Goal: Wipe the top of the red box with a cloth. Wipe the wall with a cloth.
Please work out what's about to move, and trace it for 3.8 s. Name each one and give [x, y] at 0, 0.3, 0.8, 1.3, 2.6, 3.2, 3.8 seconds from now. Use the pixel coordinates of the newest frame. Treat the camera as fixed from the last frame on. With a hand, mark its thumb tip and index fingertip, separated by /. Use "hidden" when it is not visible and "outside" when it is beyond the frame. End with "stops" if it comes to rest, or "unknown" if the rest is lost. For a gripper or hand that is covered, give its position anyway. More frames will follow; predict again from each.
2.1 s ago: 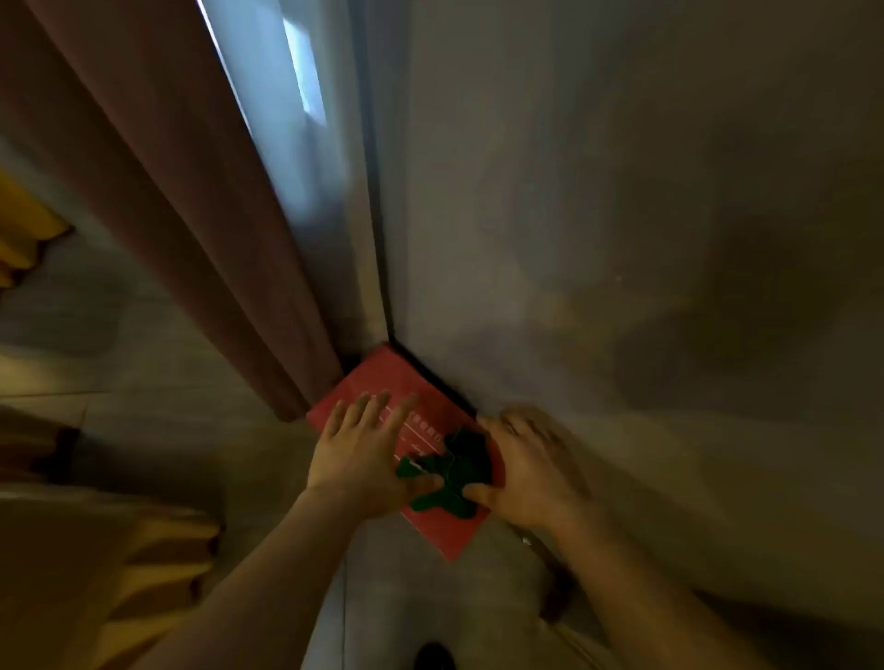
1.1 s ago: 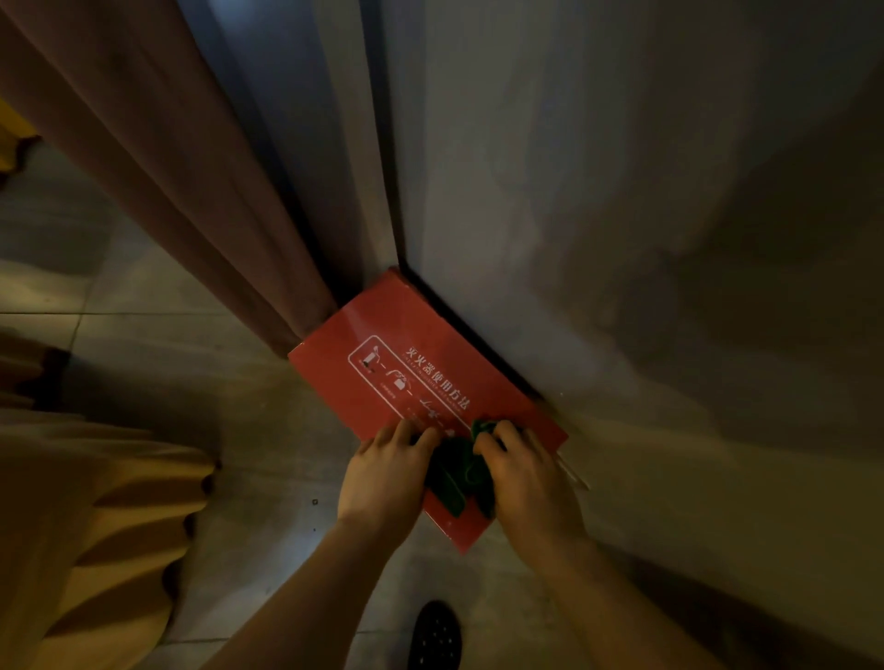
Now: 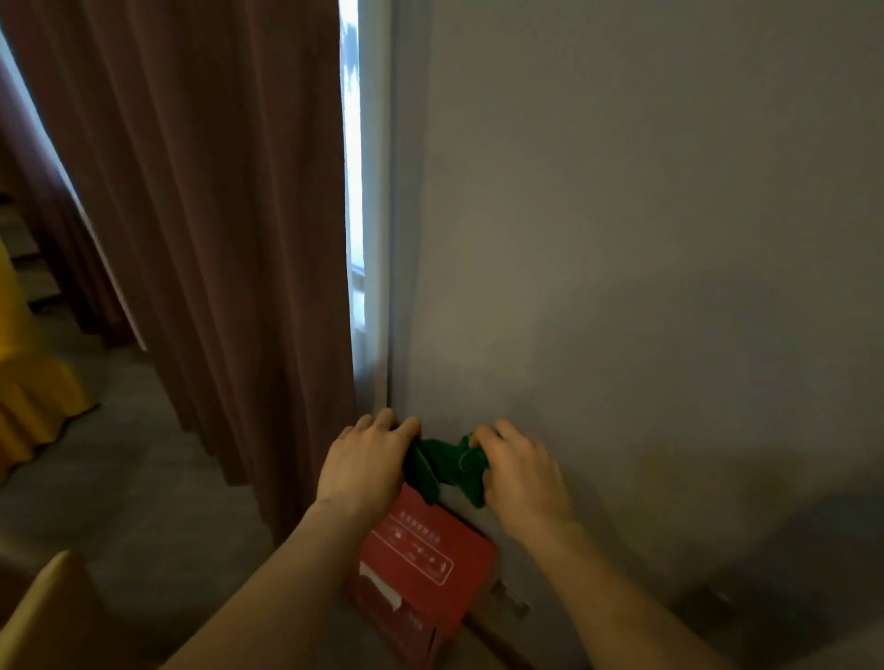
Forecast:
green cloth: [446, 467] [453, 435] [562, 440] outside hidden outside outside
left hand: [405, 456]/[417, 428] [403, 419]/[414, 381] [470, 396]/[502, 350] outside outside outside outside
right hand: [496, 472]/[477, 450] [523, 445]/[498, 414] [665, 450]/[630, 405] outside unknown

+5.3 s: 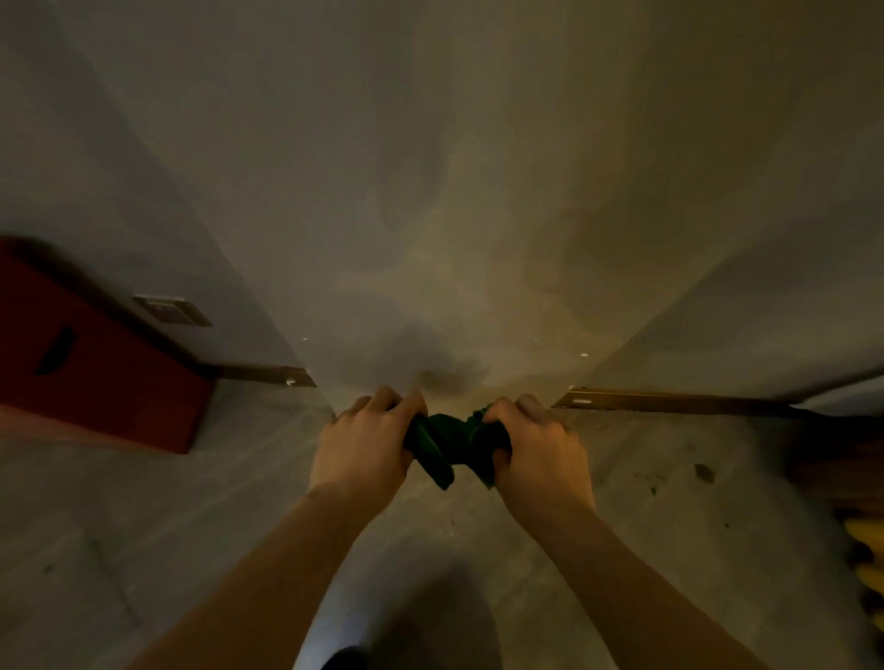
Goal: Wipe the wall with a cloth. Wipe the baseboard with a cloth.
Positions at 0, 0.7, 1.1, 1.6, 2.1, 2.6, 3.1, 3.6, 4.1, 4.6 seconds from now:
green cloth: [456, 443] [438, 473] [434, 467] [428, 475] [435, 471] [433, 470] [418, 452] [440, 450] [487, 453] [468, 467]
left hand: [423, 435]/[426, 409] [417, 474]/[421, 455] [416, 468]/[422, 450] [429, 476]/[437, 452] [432, 489]/[411, 437] [430, 491]/[409, 443] [431, 493]/[407, 447] [431, 493]/[407, 446] stops
right hand: [487, 443]/[490, 428] [457, 477]/[455, 465] [453, 471]/[448, 456] [420, 492]/[431, 444] [438, 480]/[439, 451] [422, 486]/[433, 456] [424, 474]/[414, 453] [440, 449]/[444, 441] [491, 456]/[499, 450] [470, 483]/[474, 453]

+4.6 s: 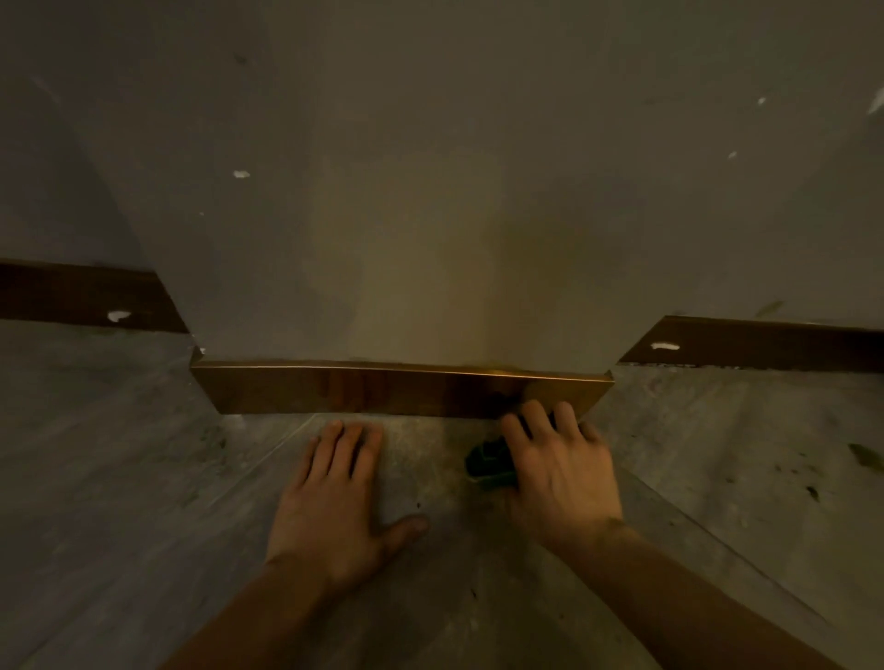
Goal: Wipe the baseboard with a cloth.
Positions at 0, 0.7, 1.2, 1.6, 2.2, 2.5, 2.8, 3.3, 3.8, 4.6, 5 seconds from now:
green cloth: [499, 459] [439, 442] [429, 448] [485, 402] [678, 255] [717, 271] [781, 307] [760, 384] [714, 383] [676, 377] [642, 360]
left hand: [429, 514]/[378, 411] [441, 483]/[429, 379] [381, 442]/[398, 396] [436, 392]/[454, 346] [627, 239]/[648, 176] [683, 266]/[695, 210] [721, 342]/[743, 282] [746, 397]/[743, 355] [707, 391]/[697, 353] [716, 436]/[630, 364] [707, 438]/[629, 373]
right hand: [507, 493]/[508, 428] [419, 451]/[454, 396] [446, 480]/[444, 433] [524, 433]/[512, 387] [725, 280]/[717, 201] [752, 299]/[744, 228] [809, 329]/[810, 273] [770, 403]/[779, 366] [716, 422]/[714, 360] [691, 411]/[692, 338] [663, 386]/[637, 346]

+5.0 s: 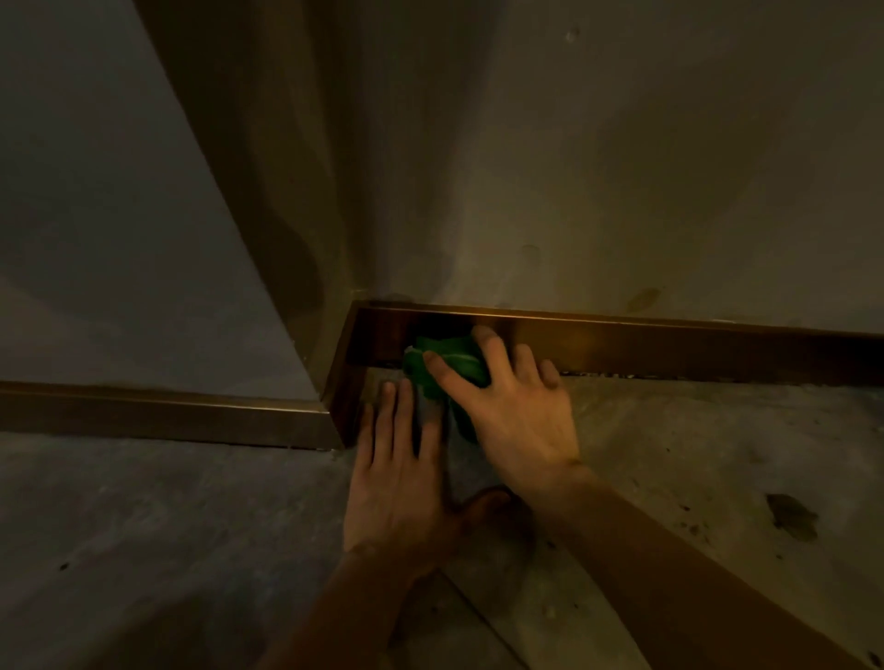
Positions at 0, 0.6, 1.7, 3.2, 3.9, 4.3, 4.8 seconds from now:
green cloth: [449, 370] [455, 372] [511, 377] [509, 489] [424, 506] [355, 498] outside
left hand: [509, 489]/[435, 387] [510, 494]/[450, 392] [507, 490]/[450, 394] [525, 537]/[500, 395] [389, 515]/[384, 440] [336, 515]/[314, 446] outside
right hand: [480, 407]/[440, 351] [489, 383]/[470, 363] [550, 403]/[521, 359] [515, 484]/[505, 437] [473, 516]/[439, 454] [412, 493]/[372, 413] [52, 440]/outside

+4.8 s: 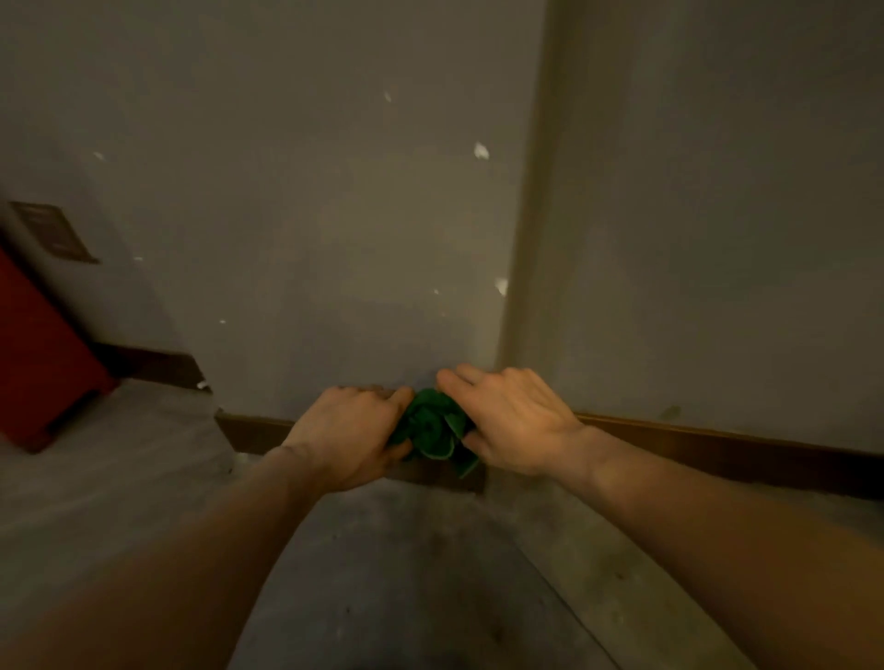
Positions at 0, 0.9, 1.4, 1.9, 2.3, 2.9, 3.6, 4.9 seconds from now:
green cloth: [434, 427] outside [68, 375] [128, 405] [162, 401] [166, 392] [185, 386] [164, 362]
left hand: [420, 437]/[406, 407] outside [71, 385]/[63, 374] [130, 418]/[127, 394] [153, 450]/[130, 406] [156, 449]/[160, 420] stops
right hand: [465, 427]/[444, 381] [22, 311]/outside [48, 378]/[72, 338] [122, 413]/[129, 372] [169, 423]/[147, 380] [170, 422]/[152, 400] [197, 412]/[187, 401] [155, 388]/[158, 386]

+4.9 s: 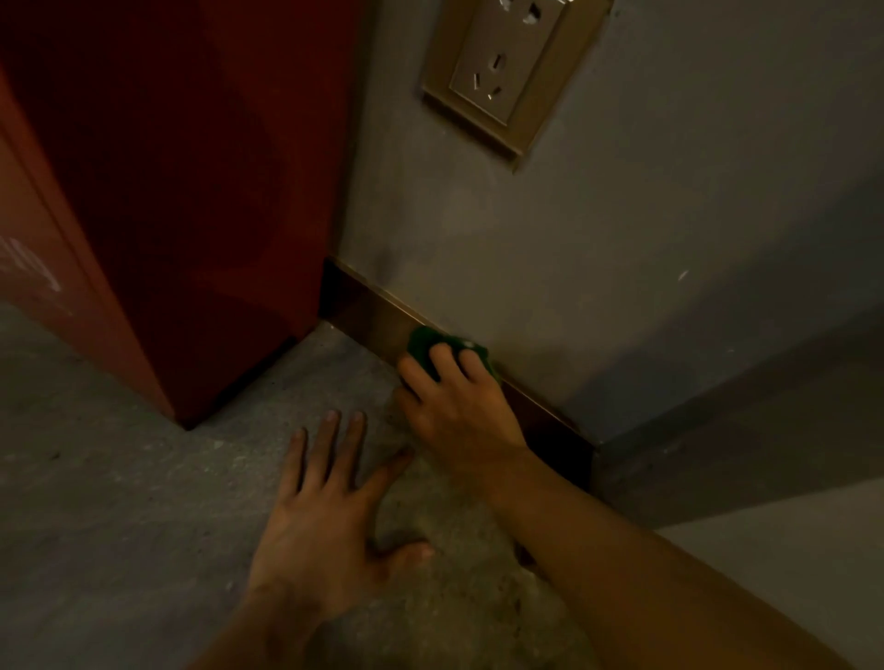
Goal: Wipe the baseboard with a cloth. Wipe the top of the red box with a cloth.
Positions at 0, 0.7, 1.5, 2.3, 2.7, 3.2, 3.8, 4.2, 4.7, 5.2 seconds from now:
green cloth: [445, 355] [489, 421] [488, 489] [444, 626] outside outside hidden hidden hidden hidden
left hand: [433, 544]/[409, 447] [433, 544]/[410, 445] [440, 545]/[412, 439] outside/[459, 517] outside/[470, 661] outside unknown
right hand: [424, 398]/[418, 390] [498, 465]/[484, 435] [494, 509]/[483, 450] [449, 645]/[477, 524] outside outside outside unknown

